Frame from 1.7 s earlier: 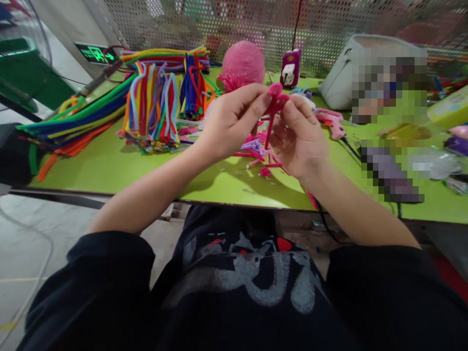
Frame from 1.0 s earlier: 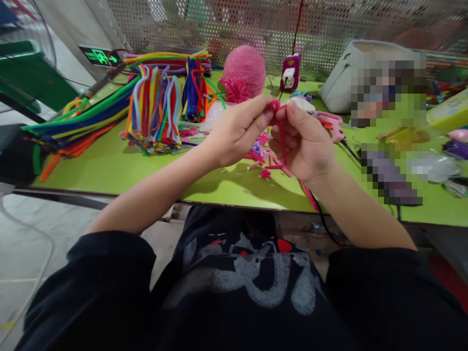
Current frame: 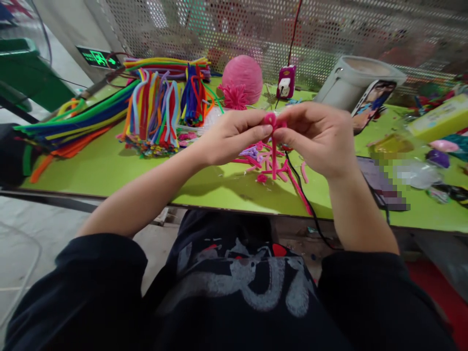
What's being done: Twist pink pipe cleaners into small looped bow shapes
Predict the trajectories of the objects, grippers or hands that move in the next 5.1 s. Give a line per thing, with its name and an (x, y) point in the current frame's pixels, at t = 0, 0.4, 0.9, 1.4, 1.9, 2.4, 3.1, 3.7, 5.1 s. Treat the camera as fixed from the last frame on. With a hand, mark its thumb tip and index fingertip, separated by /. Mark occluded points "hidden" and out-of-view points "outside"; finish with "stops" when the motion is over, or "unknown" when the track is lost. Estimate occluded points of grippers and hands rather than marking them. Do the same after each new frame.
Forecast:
pink looped pipe cleaner: (273, 127) (271, 136) (272, 152) (274, 127) (274, 137) (273, 113) (271, 122) (271, 141) (270, 128)
left hand: (273, 129)/(258, 144) (273, 142)/(260, 151) (275, 158)/(249, 160) (282, 131)/(258, 146) (280, 143)/(255, 153) (278, 118)/(263, 136) (272, 127)/(262, 133) (270, 148)/(258, 152) (288, 123)/(256, 139)
right hand: (267, 137)/(275, 125) (266, 142)/(277, 137) (278, 176)/(300, 169) (273, 138)/(276, 129) (274, 152)/(296, 157) (297, 107)/(292, 104) (265, 128)/(281, 138) (267, 135)/(288, 146) (264, 142)/(275, 136)

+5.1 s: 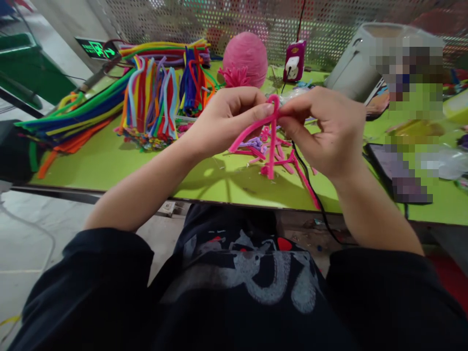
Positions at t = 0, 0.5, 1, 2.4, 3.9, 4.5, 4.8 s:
pink looped pipe cleaner: (274, 113) (280, 116) (278, 117) (272, 125) (275, 122) (274, 116) (274, 122)
left hand: (296, 105)/(258, 127) (288, 107)/(267, 126) (290, 115)/(263, 137) (271, 130)/(258, 141) (277, 123)/(264, 135) (274, 117)/(259, 129) (286, 126)/(262, 136)
right hand: (267, 130)/(280, 122) (276, 121)/(295, 135) (274, 104)/(286, 123) (266, 114)/(284, 131) (276, 109)/(288, 129) (269, 119)/(278, 120) (272, 133)/(276, 137)

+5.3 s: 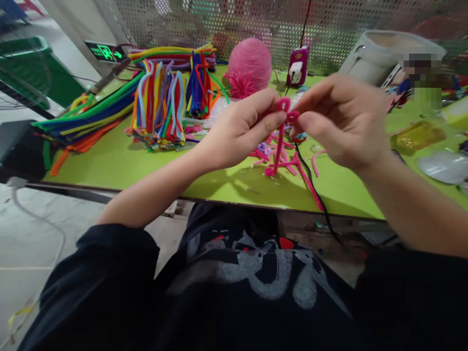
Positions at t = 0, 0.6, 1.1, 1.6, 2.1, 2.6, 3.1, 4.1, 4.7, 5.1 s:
pink looped pipe cleaner: (285, 115) (283, 127) (279, 98) (285, 103) (281, 113) (275, 97) (278, 97) (279, 125) (278, 132) (278, 121)
left hand: (284, 116)/(268, 129) (283, 127)/(271, 137) (276, 97)/(267, 113) (282, 107)/(270, 120) (281, 116)/(267, 128) (277, 98)/(265, 120) (264, 56)/(264, 106) (283, 123)/(269, 127) (276, 132)/(269, 132) (283, 128)/(266, 131)
right hand: (292, 120)/(292, 111) (279, 140)/(320, 140) (287, 93)/(288, 103) (285, 81)/(289, 106) (282, 91)/(285, 113) (282, 90)/(279, 105) (268, 110)/(270, 129) (274, 105)/(292, 127) (273, 126)/(296, 135) (280, 121)/(288, 130)

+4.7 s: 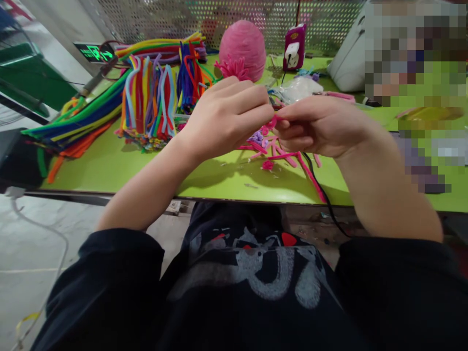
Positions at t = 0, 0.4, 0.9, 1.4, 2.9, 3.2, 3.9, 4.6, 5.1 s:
pink looped pipe cleaner: (273, 122) (272, 110) (274, 108) (275, 112) (277, 123) (268, 138) (271, 87) (267, 111) (263, 115)
left hand: (270, 122)/(264, 123) (277, 116)/(260, 121) (284, 109)/(256, 120) (281, 123)/(261, 125) (291, 139)/(263, 138) (289, 166)/(261, 157) (272, 92)/(260, 114) (269, 106)/(261, 112) (257, 120)/(246, 127)
right hand: (267, 115)/(293, 124) (274, 110)/(283, 119) (264, 103)/(281, 114) (261, 118)/(279, 120) (276, 128)/(282, 131) (277, 182)/(311, 148) (258, 109)/(280, 96) (256, 121)/(263, 130) (259, 127)/(271, 139)

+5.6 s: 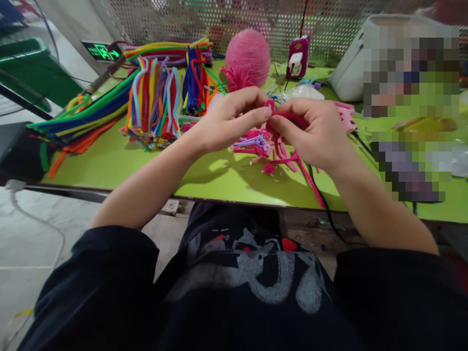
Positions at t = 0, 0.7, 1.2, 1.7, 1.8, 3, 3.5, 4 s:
pink looped pipe cleaner: (271, 111) (272, 118) (274, 126) (270, 119) (272, 118) (272, 113) (279, 106) (277, 114)
left hand: (274, 114)/(262, 121) (271, 125)/(274, 99) (265, 127)/(268, 130) (270, 109)/(257, 127) (259, 107)/(267, 92) (260, 104)/(244, 120) (278, 102)/(260, 123) (280, 114)/(261, 129)
right hand: (259, 120)/(269, 132) (263, 122)/(279, 128) (264, 130)/(285, 131) (276, 123)/(282, 134) (272, 123)/(284, 130) (279, 118)/(281, 130) (273, 110)/(279, 115) (271, 125)/(279, 125)

